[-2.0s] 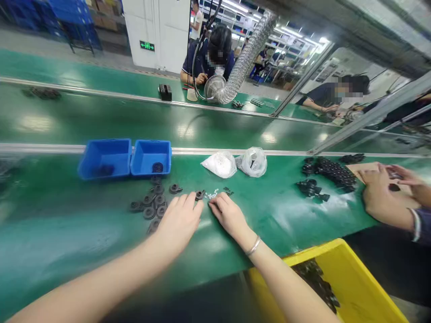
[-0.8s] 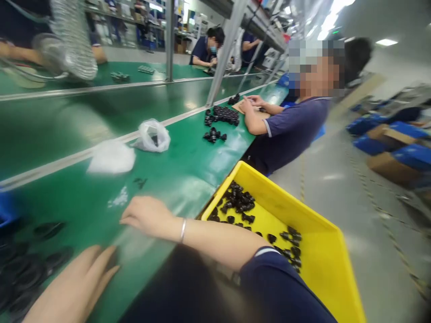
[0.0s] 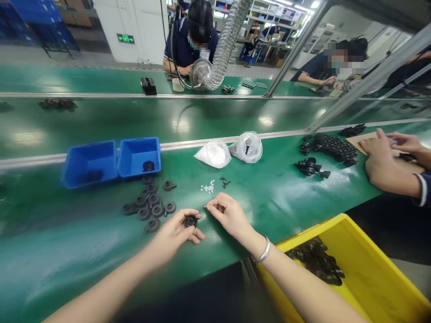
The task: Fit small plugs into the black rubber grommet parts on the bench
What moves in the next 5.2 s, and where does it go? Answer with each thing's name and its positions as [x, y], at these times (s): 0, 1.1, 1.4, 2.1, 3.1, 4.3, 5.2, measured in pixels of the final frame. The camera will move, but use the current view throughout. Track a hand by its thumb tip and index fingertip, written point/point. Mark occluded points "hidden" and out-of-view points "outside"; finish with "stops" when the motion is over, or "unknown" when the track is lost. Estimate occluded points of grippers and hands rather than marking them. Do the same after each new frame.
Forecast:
black rubber grommet: [170, 208] [170, 208] [170, 208] [170, 208] [170, 208] hidden [193, 226]
small white plug: [205, 207] [192, 221] [192, 222] hidden hidden hidden hidden
left hand: [197, 224]/[200, 215] [198, 229]/[202, 218] [198, 229]/[202, 217] [195, 230]/[199, 215] [193, 228]/[197, 212] [168, 212]/[175, 202] [200, 230]/[201, 220]
right hand: [208, 207]/[209, 211] [229, 190]/[226, 191] [228, 188]/[225, 190] [198, 225]/[190, 221] [203, 232]/[188, 218] [257, 183]/[256, 181] [214, 192]/[214, 195]

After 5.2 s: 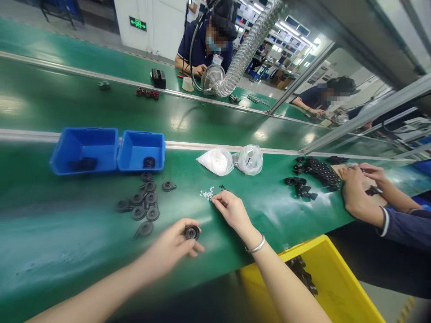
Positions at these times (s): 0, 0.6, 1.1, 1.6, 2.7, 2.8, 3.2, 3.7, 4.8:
black rubber grommet: [192, 233] [190, 230] [192, 231] [193, 230] [190, 229] [190, 228] [193, 235] [249, 203] hidden
black rubber grommet: [168, 187] [168, 187] [168, 187] [168, 187] [168, 187] [168, 187] [168, 187] hidden [195, 238]
small white plug: [211, 199] [189, 231] [192, 230] hidden hidden hidden hidden hidden hidden
left hand: [201, 238]/[201, 227] [189, 240]/[196, 223] [197, 239]/[201, 227] [199, 237]/[199, 226] [193, 238]/[198, 224] [193, 238]/[198, 225] [195, 235]/[201, 230] [186, 215]/[187, 195] [199, 239]/[193, 234]
right hand: [215, 199]/[214, 203] [196, 239]/[189, 235] [221, 208]/[218, 210] [233, 192]/[231, 193] [198, 244]/[186, 229] [197, 245]/[186, 229] [201, 246]/[196, 222] [245, 204]/[248, 201] [214, 198]/[214, 201]

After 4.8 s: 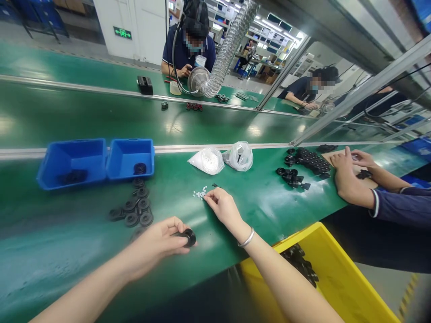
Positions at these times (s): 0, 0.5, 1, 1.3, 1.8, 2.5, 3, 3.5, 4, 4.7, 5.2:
black rubber grommet: [189, 238] [186, 234] [185, 232] [185, 233] [184, 229] [183, 230] [184, 229] [184, 229] [184, 228] [184, 229] [186, 233]
small white plug: hidden [197, 206] [192, 213] [188, 219] [181, 228] hidden hidden hidden hidden hidden hidden
left hand: [189, 238]/[185, 234] [190, 244]/[192, 227] [182, 242]/[192, 225] [181, 241]/[192, 224] [189, 236]/[190, 225] [188, 236]/[190, 224] [186, 238]/[190, 223] [186, 237]/[189, 222] [184, 236]/[187, 222] [184, 238]/[187, 223] [186, 232]/[191, 228]
right hand: [207, 197]/[206, 200] [202, 208]/[202, 212] [190, 238]/[184, 237] [188, 236]/[181, 234] [215, 199]/[214, 201] [187, 228]/[184, 230] [189, 235]/[181, 231] [189, 230]/[182, 229] [192, 242]/[180, 228] [192, 247]/[179, 229] [197, 244]/[188, 225]

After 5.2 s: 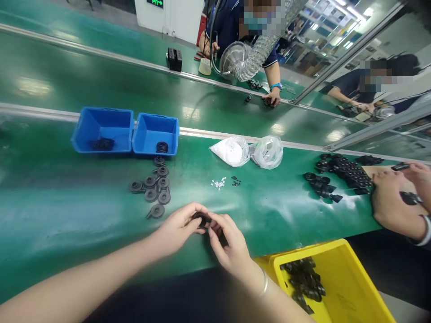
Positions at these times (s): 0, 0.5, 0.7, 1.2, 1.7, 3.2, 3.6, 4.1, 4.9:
black rubber grommet: [201, 220] [203, 219] [203, 220] [211, 235] [210, 230] hidden hidden hidden hidden
black rubber grommet: [157, 211] [157, 211] [157, 211] [157, 211] [157, 211] [201, 213] stops
small white plug: hidden hidden hidden hidden hidden hidden [212, 206] [209, 208] [203, 211]
left hand: [205, 219]/[209, 216] [206, 212]/[212, 209] [210, 216]/[213, 209] [217, 229]/[216, 219] [220, 230]/[219, 224] [207, 207]/[211, 209] [210, 221]/[211, 208] [201, 219]/[208, 206] [210, 214]/[211, 205]
right hand: [213, 233]/[208, 213] [214, 236]/[212, 213] [207, 240]/[210, 211] [201, 246]/[204, 226] [203, 242]/[205, 217] [223, 191]/[220, 191] [218, 207]/[216, 209] [206, 214]/[202, 216] [238, 190]/[236, 190]

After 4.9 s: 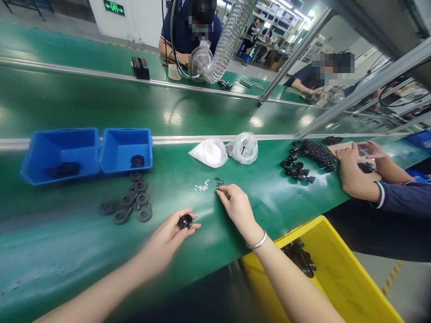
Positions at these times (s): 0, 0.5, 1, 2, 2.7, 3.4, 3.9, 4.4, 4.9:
black rubber grommet: [185, 222] [183, 221] [183, 221] [185, 220] [185, 228] [283, 173] hidden hidden hidden
black rubber grommet: [144, 214] [144, 214] [144, 214] [144, 214] [144, 214] [147, 214] [173, 222] [177, 230] [183, 231]
left hand: [192, 223]/[194, 212] [191, 224]/[195, 212] [188, 227]/[193, 214] [186, 228]/[190, 214] [189, 225]/[193, 219] [147, 224]/[146, 207] [174, 227]/[174, 229] [193, 236]/[193, 235] [189, 226]/[195, 221]
right hand: [221, 191]/[219, 191] [209, 198]/[209, 201] [190, 226]/[182, 224] [192, 236]/[177, 222] [198, 234]/[191, 215] [267, 185]/[272, 177] [210, 187]/[210, 192] stops

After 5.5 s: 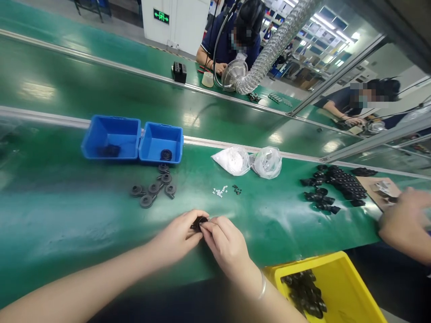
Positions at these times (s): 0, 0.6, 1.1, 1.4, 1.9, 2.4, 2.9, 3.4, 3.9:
right hand: [207, 231]/[200, 226] [207, 235]/[203, 230] [225, 218]/[220, 217] [244, 198]/[242, 197] [243, 192]/[241, 194] [213, 229]/[206, 221] [207, 234]/[198, 221] [206, 238]/[198, 219] [207, 243]/[199, 225]

